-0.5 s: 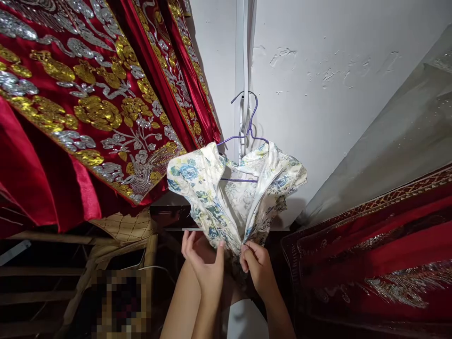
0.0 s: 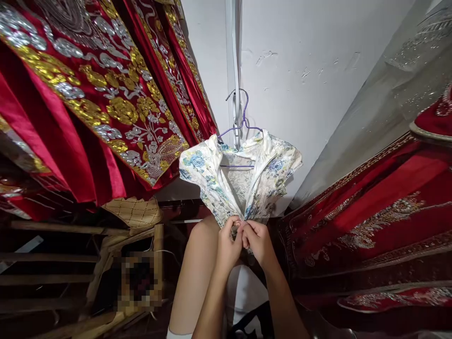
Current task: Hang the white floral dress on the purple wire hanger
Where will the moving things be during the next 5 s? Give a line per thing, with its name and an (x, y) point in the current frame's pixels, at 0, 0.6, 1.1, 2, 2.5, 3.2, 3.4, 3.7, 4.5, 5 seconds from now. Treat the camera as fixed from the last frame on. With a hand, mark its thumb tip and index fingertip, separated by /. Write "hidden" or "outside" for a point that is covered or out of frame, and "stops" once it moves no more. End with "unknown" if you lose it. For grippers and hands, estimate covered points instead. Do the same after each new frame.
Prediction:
white floral dress: (239, 184) (239, 187) (237, 180) (243, 174) (245, 167) (243, 175) (251, 181) (249, 190) (244, 209) (248, 198)
left hand: (241, 225)/(242, 225) (243, 227)/(248, 229) (238, 216)/(241, 219) (252, 226)/(253, 222) (242, 170)/(244, 162) (184, 178)/(186, 170) (212, 196)/(214, 198) (212, 196)/(215, 203) (250, 211)/(257, 206) (225, 219)/(223, 219)
right hand: (240, 221)/(239, 233) (251, 163)/(252, 172) (245, 147)/(245, 158) (250, 147)/(248, 160) (253, 159)/(251, 169) (239, 206)/(241, 216) (250, 205)/(252, 216) (239, 215)/(245, 227) (240, 231)/(234, 215) (260, 157)/(257, 149)

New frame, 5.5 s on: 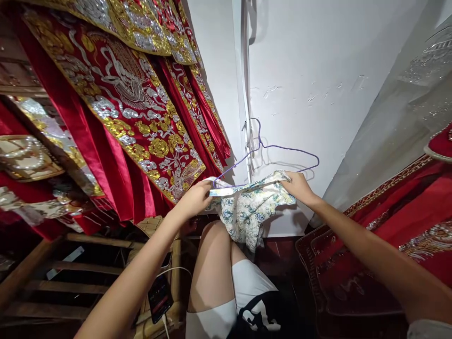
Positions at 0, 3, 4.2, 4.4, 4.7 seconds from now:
white floral dress: (251, 205) (248, 208) (252, 198) (250, 195) (246, 190)
purple wire hanger: (263, 158) (248, 158) stops
right hand: (283, 182)/(287, 185) (261, 228)/(263, 240) (258, 202)/(259, 205) (252, 199)/(253, 203) (253, 217)/(253, 224)

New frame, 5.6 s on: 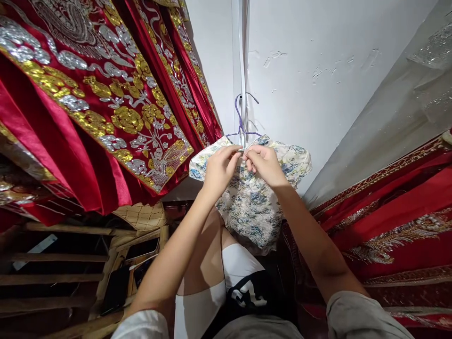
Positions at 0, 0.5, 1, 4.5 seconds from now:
white floral dress: (250, 188) (237, 183) (260, 210) (241, 188)
purple wire hanger: (242, 135) (242, 135) (242, 135) (261, 143)
right hand: (245, 154)/(244, 162) (244, 200)/(246, 207) unknown

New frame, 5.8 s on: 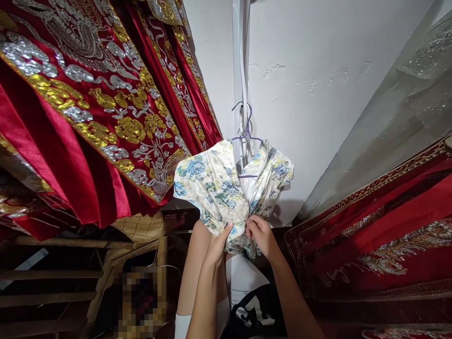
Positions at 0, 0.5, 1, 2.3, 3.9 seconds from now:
white floral dress: (233, 193) (233, 193) (249, 187) (241, 186) (260, 225)
left hand: (232, 222)/(225, 210) (228, 220)/(216, 212) (249, 226)/(251, 230) (179, 175)/(182, 167) (242, 224)/(232, 232)
right hand: (245, 218)/(249, 229) (249, 222)/(254, 234) (249, 215)/(250, 227) (246, 208)/(249, 221) (264, 208)/(265, 206)

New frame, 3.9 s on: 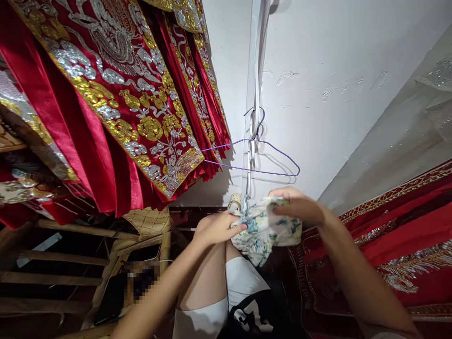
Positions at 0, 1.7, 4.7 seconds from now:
white floral dress: (264, 228) (260, 199) (238, 201)
right hand: (270, 211)/(271, 209) (304, 161)/(304, 172) (256, 224)/(258, 238)

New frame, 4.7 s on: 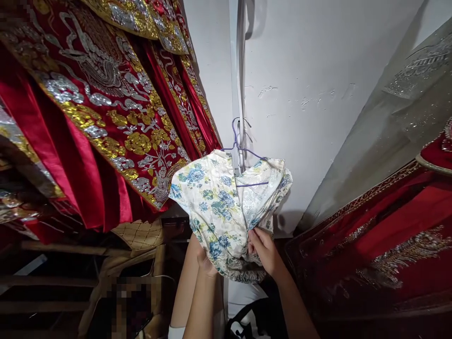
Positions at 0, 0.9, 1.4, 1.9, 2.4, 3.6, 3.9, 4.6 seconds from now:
white floral dress: (230, 209) (246, 198) (245, 197) (244, 197) (246, 195) (239, 202) (241, 200) (241, 198)
left hand: (221, 235)/(228, 222) (249, 242)/(245, 243) (246, 244)/(247, 247) (247, 242)/(246, 245) (246, 243)/(245, 246) (254, 239)/(254, 243) (234, 179)/(237, 172) (191, 211)/(191, 204)
right hand: (248, 231)/(251, 245) (243, 240)/(246, 253) (244, 237)/(244, 249) (243, 231)/(243, 244) (240, 224)/(240, 237) (242, 166)/(240, 179) (243, 173)/(243, 188) (245, 226)/(246, 238)

